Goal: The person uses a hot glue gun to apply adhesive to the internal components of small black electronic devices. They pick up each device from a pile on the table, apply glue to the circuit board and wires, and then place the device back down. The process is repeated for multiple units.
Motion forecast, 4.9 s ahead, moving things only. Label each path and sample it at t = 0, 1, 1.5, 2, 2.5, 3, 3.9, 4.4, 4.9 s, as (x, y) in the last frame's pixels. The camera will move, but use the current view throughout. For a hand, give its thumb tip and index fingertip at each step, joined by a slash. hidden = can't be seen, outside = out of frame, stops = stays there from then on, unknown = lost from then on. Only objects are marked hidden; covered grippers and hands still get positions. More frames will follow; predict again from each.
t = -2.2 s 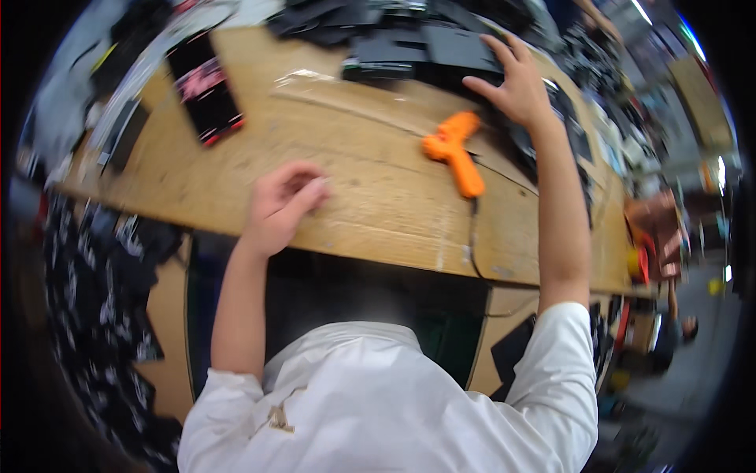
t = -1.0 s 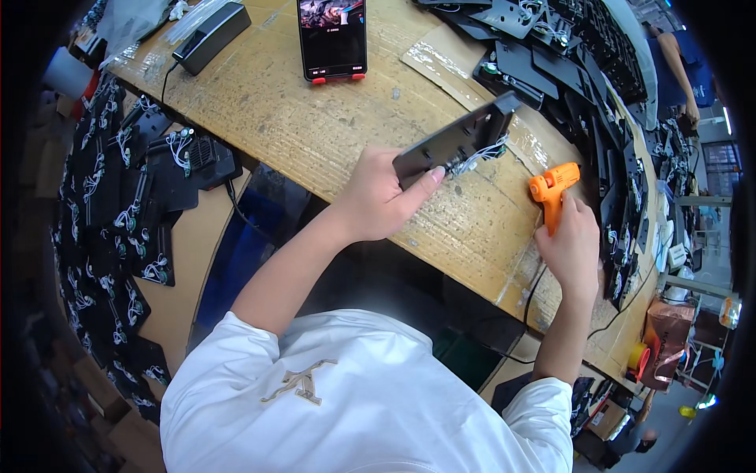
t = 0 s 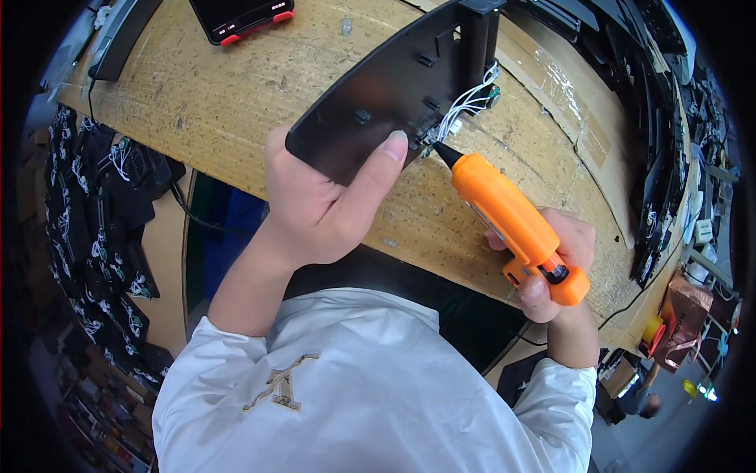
orange hot glue gun: (514, 222) (494, 228) (601, 161) (590, 161) (576, 188) (541, 188) (529, 187) (533, 188) (522, 182)
black plastic panel with wires: (396, 92) (393, 87) (404, 86) (421, 49) (401, 30) (401, 49) (394, 47) (396, 46) (390, 48)
left hand: (400, 135)/(404, 136) (381, 113)/(397, 97) (369, 76)/(389, 67) (439, 146)/(388, 18) (357, 63)/(369, 28) (357, 65)/(362, 24) (355, 61)/(363, 28) (355, 60)/(365, 22) (355, 58)/(364, 20)
right hand: (508, 285)/(522, 245) (472, 288)/(511, 258) (637, 186)/(592, 174) (630, 183)/(583, 167) (624, 228)/(557, 199) (580, 233)/(526, 188) (549, 232)/(523, 217) (558, 238)/(522, 205) (519, 230)/(527, 222)

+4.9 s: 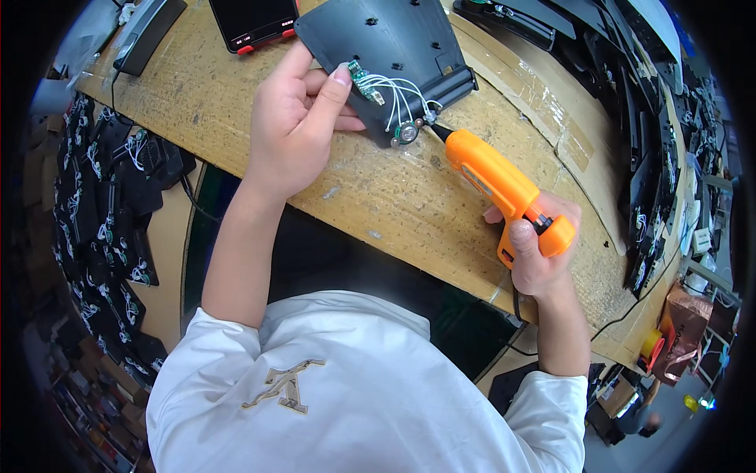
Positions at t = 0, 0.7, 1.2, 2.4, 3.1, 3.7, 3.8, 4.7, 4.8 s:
orange hot glue gun: (502, 183) (506, 182) (517, 167) (579, 163) (579, 163) (579, 163) (579, 163) (586, 163) (605, 167)
black plastic panel with wires: (387, 65) (390, 51) (388, 49) outside hidden hidden hidden hidden hidden
black plastic panel with wires: hidden hidden hidden hidden hidden (678, 178) (681, 183) (400, 118) (400, 121)
left hand: (348, 69)/(357, 38) (349, 69)/(357, 41) (350, 70)/(357, 40) (335, 51)/(355, 46) (328, 67)/(321, 90) (371, 144)/(355, 150) (378, 154)/(361, 159) (378, 147)/(374, 163) (377, 146)/(372, 161)
right hand: (496, 224)/(507, 220) (505, 217)/(510, 219) (519, 195)/(507, 193) outside outside (660, 188)/(667, 190) (670, 200)/(674, 205) (578, 195)/(595, 187) (587, 198)/(599, 189)

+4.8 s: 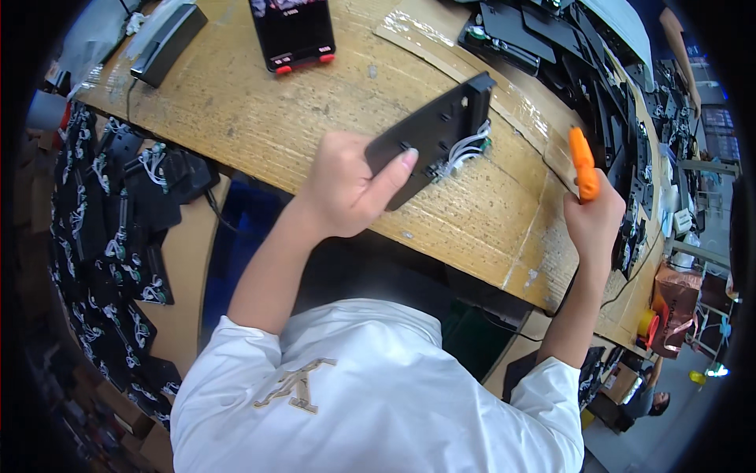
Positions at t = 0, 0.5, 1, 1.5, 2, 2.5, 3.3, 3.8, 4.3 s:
orange hot glue gun: (584, 166) (495, 222) (497, 229) (507, 220) (574, 193) (524, 224) (518, 223) stops
black plastic panel with wires: (433, 138) (426, 130) (425, 127) (425, 125) (432, 114) (406, 148) (402, 153) (407, 156) (407, 157)
left hand: (411, 159)/(404, 172) (403, 156)/(392, 174) (403, 157)/(392, 175) (403, 152)/(394, 170) (395, 121)/(403, 110) (386, 95)/(394, 77) (383, 92)/(391, 80) (397, 93)/(407, 77) (398, 93)/(408, 79)
right hand: (570, 193)/(579, 185) (499, 265)/(507, 242) (490, 272)/(511, 251) (501, 258)/(516, 241) (610, 214)/(554, 203) (566, 234)/(515, 222) (551, 242)/(516, 234) (552, 252)/(517, 241) (543, 253)/(519, 246)

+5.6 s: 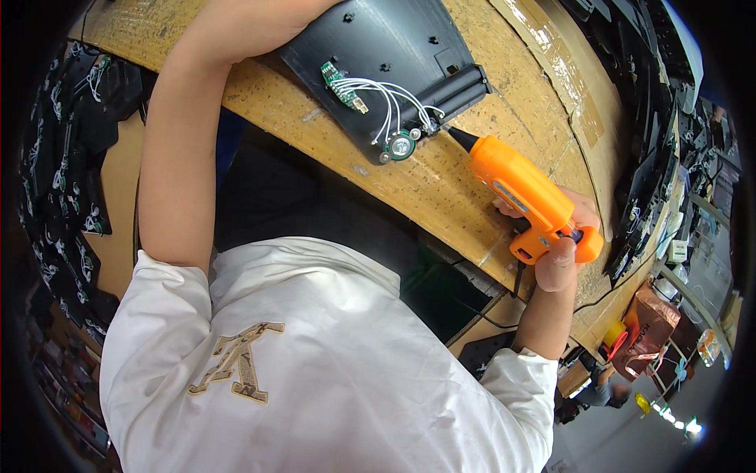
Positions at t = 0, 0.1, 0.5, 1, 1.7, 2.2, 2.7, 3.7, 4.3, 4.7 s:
orange hot glue gun: (528, 193) (544, 189) (495, 195) (508, 201) (512, 202) (514, 201) (517, 189) (578, 163) stops
black plastic panel with wires: (384, 65) (383, 64) (381, 63) (375, 62) (373, 69) (375, 67) (386, 55) (505, 467) (393, 447) hidden
left hand: outside outside outside outside outside outside outside outside outside (385, 63)/(378, 53)
right hand: (567, 243)/(523, 203) (572, 236)/(525, 195) (475, 230)/(516, 206) (516, 252)/(509, 218) (525, 253)/(514, 222) (534, 251)/(516, 216) (508, 215)/(543, 217) (496, 470)/(495, 472) (388, 453)/(385, 450) (541, 434)/(536, 437)

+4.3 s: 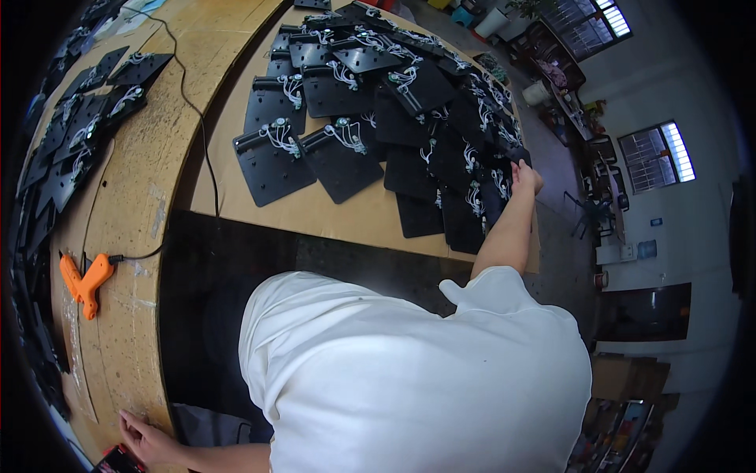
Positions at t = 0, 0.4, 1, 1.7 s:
left hand: (121, 410)/(121, 411) (131, 397)/(132, 398) (133, 424)/(133, 419) (120, 408)/(125, 413)
right hand: (524, 161)/(522, 166) (378, 5)/(392, 7) (81, 151)/(84, 109) (477, 86)/(485, 84)

